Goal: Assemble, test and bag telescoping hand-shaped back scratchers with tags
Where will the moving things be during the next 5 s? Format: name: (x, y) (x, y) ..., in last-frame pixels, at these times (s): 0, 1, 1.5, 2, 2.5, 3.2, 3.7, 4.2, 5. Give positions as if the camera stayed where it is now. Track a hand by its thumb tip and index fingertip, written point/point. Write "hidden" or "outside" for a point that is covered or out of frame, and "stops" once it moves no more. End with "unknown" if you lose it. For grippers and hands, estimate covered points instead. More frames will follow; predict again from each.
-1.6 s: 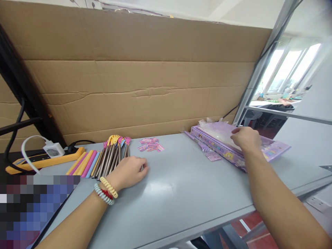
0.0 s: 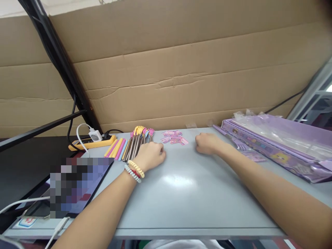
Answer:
yellow hand-shaped back scratcher with metal shaft: hidden hidden (175, 129) (197, 146) (192, 141) (191, 143) (199, 141) (204, 138) (197, 145)
left hand: (163, 152)/(160, 154) (139, 142)/(136, 144) (166, 140)/(165, 139) (186, 158)/(185, 142) (125, 138)/(121, 140) (122, 135)/(119, 139) (181, 156)/(174, 160) (179, 160)/(175, 164) (180, 162)/(171, 163)

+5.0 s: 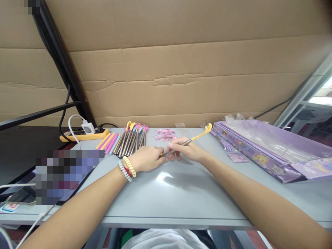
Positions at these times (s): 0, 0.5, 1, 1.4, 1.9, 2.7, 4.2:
yellow hand-shaped back scratcher with metal shaft: (187, 142) (191, 136) (189, 139) (188, 139) (188, 141) (188, 144) (178, 138)
left hand: (169, 158)/(161, 159) (166, 147)/(158, 153) (164, 150)/(159, 152) (163, 150)/(158, 152) (162, 149)/(158, 150) (160, 148)/(155, 151) (158, 145)/(152, 150)
right hand: (168, 145)/(168, 155) (180, 128)/(172, 141) (177, 133)/(169, 144) (173, 134)/(168, 147) (173, 136)/(172, 151) (171, 141)/(173, 154) (189, 124)/(192, 129)

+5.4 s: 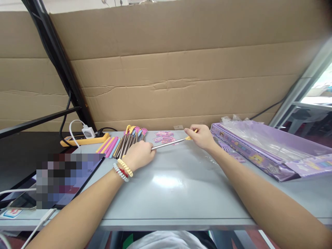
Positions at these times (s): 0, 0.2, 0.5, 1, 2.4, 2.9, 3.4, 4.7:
yellow hand-shaped back scratcher with metal shaft: (177, 141) (178, 140) (182, 139) (187, 140) (189, 137) (193, 137) (189, 139) (195, 137)
yellow handle grip sleeve: hidden hidden hidden hidden (160, 148) (163, 150) (163, 152) (167, 149)
left hand: (153, 149)/(149, 155) (156, 148)/(151, 154) (161, 150)/(157, 153) (167, 152)/(161, 157) (165, 148)/(159, 151) (171, 149)/(159, 160) (170, 152)/(162, 159) (174, 149)/(162, 157)
right hand: (186, 130)/(194, 137) (188, 128)/(194, 133) (205, 119)/(202, 123) (195, 129)/(195, 139) (205, 122)/(206, 133) (212, 115)/(211, 130) (200, 123)/(204, 133) (213, 121)/(213, 131)

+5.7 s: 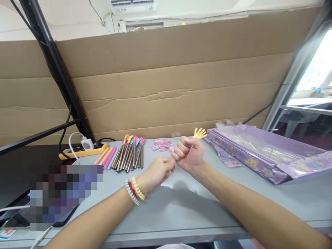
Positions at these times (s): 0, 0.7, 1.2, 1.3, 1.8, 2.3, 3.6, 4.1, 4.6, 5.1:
yellow hand-shaped back scratcher with metal shaft: (182, 152) (166, 152) (165, 151) (165, 150) (163, 159) (165, 157) (161, 161) (161, 157) (164, 153) (163, 158)
left hand: (176, 159)/(171, 171) (154, 154)/(146, 158) (154, 155)/(144, 164) (154, 155)/(146, 164) (154, 153)/(146, 161) (146, 147)/(139, 159) (145, 145)/(140, 155) (142, 144)/(137, 153) (153, 156)/(148, 159) (148, 146)/(140, 156)
right hand: (185, 140)/(190, 149) (175, 155)/(176, 156) (174, 149)/(173, 145) (172, 151)/(173, 149) (165, 162)/(175, 167) (165, 159)/(176, 166) (161, 163)/(169, 171) (165, 162)/(168, 165) (169, 155)/(170, 159) (167, 161)/(171, 166)

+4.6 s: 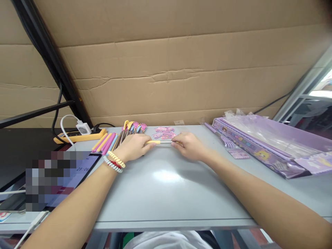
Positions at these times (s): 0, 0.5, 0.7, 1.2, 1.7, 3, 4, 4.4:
yellow hand-shaped back scratcher with metal shaft: (167, 142) (166, 147) (164, 149) (164, 152) (164, 152) (165, 147) (154, 154) (157, 161)
yellow handle grip sleeve: (153, 142) (151, 143) (149, 146) (152, 148) (154, 149) (158, 153) (141, 176) (140, 179)
left hand: (155, 144)/(149, 147) (150, 133)/(141, 143) (148, 135)/(139, 146) (144, 138)/(137, 146) (146, 140)/(140, 146) (157, 156)/(162, 149) (159, 154)/(150, 160) (163, 161)/(151, 165)
right hand: (173, 144)/(173, 147) (170, 150)/(173, 155) (165, 152)/(173, 159) (164, 154)/(170, 163) (165, 154)/(172, 163) (175, 142)/(175, 130) (179, 145)/(181, 144) (179, 145)/(181, 144)

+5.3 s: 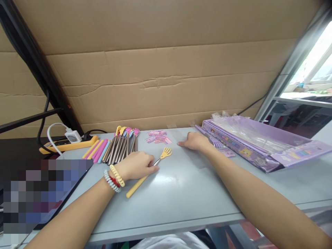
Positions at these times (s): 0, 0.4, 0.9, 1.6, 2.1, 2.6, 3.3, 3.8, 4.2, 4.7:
yellow hand-shaped back scratcher with metal shaft: (152, 168) (152, 168) (151, 168) (156, 151) (155, 150) (155, 150) (156, 151) (155, 148) stops
clear plastic bag: (187, 145) (186, 145) (184, 142) (184, 129) (187, 122) (181, 124) (183, 124) (177, 126) (173, 130) (169, 132)
left hand: (158, 167)/(148, 170) (156, 167)/(147, 171) (156, 167)/(148, 171) (157, 150)/(152, 160) (156, 148)/(151, 157) (156, 148)/(152, 158) (156, 149)/(152, 158) (156, 147)/(151, 156) (155, 144)/(152, 153) (154, 143)/(151, 153)
right hand: (178, 143)/(187, 141) (178, 145)/(189, 141) (183, 139)/(184, 125) (193, 118)/(193, 119) (201, 117)/(197, 117) (192, 113)/(190, 119) (185, 118)/(178, 123) (183, 120)/(182, 121) (179, 123)/(177, 123) (173, 127)/(169, 132)

